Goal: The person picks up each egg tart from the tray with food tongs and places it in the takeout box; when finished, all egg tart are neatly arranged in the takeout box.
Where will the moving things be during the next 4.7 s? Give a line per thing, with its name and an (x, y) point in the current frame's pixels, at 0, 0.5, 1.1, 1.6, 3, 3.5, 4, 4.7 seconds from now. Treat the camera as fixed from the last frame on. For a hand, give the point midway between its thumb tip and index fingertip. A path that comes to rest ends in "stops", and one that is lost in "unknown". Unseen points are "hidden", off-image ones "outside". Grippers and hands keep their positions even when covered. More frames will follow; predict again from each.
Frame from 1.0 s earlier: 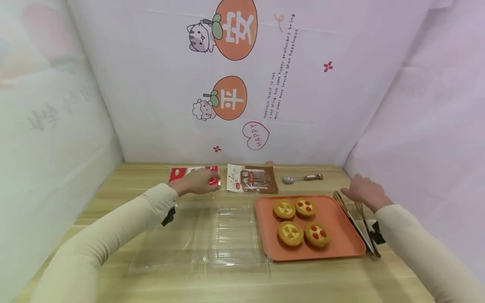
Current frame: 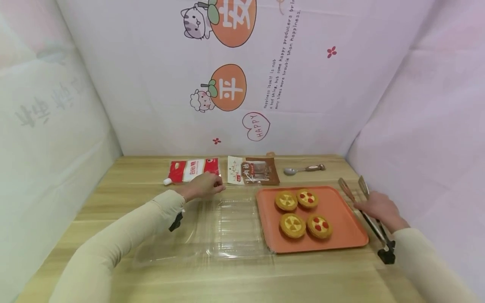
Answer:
metal food tongs: (367, 212) (360, 213) (343, 226) (341, 224) (244, 231) (243, 230) (265, 204) (340, 200)
egg tart with red berries: (319, 226) (319, 226) (319, 226) (319, 224) (225, 239) (225, 240) (230, 240) (230, 240)
right hand: (365, 209) (369, 215) (355, 228) (353, 225) (257, 225) (257, 225) (278, 200) (353, 203)

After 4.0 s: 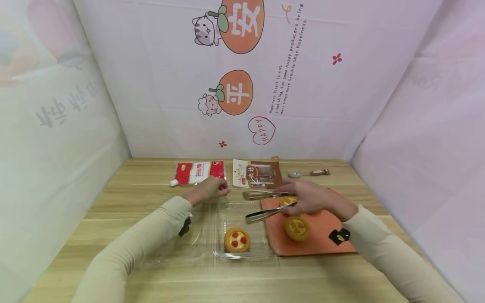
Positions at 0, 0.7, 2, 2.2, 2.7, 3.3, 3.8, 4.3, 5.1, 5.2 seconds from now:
metal food tongs: (273, 205) (346, 202) (338, 195) (336, 185) (288, 198) (274, 214) (271, 220) (272, 220) (293, 199) (300, 199)
egg tart with red berries: (312, 202) (312, 202) (317, 193) (314, 182) (264, 201) (255, 220) (251, 227) stops
right hand: (284, 202) (357, 206) (349, 201) (347, 190) (299, 197) (288, 218) (280, 220) (284, 220) (301, 200) (309, 200)

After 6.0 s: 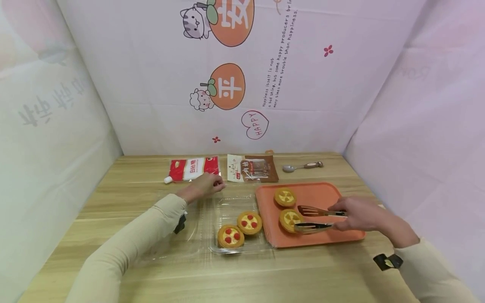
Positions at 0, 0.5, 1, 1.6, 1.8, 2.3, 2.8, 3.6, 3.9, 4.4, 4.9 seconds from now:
metal food tongs: (321, 219) (314, 221) (302, 191) (251, 197) (246, 199) (244, 200) (244, 204) (249, 198) (278, 183) (319, 200) (306, 199)
egg tart with yellow fruit: (291, 221) (291, 221) (280, 191) (231, 202) (226, 205) (225, 206) (225, 210) stops
right hand: (334, 220) (326, 223) (317, 195) (261, 199) (255, 200) (253, 200) (254, 204) (260, 198) (290, 185) (332, 205) (316, 201)

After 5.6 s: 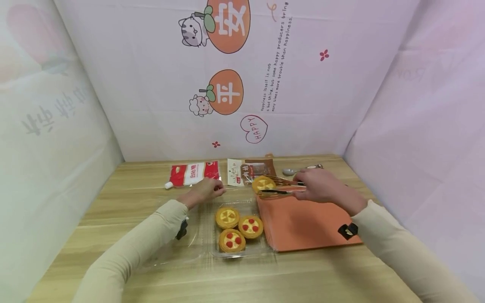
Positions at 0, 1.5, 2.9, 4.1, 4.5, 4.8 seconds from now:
metal food tongs: (286, 188) (254, 195) (359, 192) (353, 206) stops
egg tart with yellow fruit: (264, 186) (246, 203) stops
left hand: (229, 193) (229, 192) (230, 192) (227, 189) (213, 178) (167, 187)
right hand: (297, 189) (271, 199) (362, 193) (307, 193) (274, 211) (273, 211)

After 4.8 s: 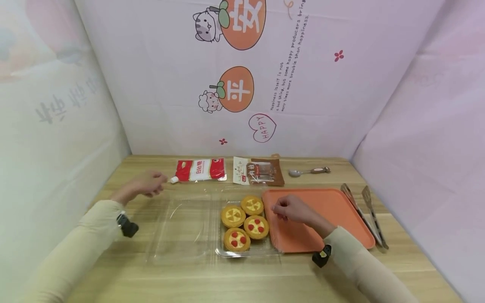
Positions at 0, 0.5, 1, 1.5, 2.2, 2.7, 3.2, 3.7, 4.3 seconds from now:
clear plastic hinged takeout box: (216, 226) (216, 226) (220, 219) (247, 216) (248, 220) stops
left hand: (173, 182) (169, 208) (176, 169) (257, 196) unknown
right hand: (280, 212) (280, 212) (280, 212) (284, 213) (275, 202) (271, 187) (278, 207) (286, 242) (286, 237)

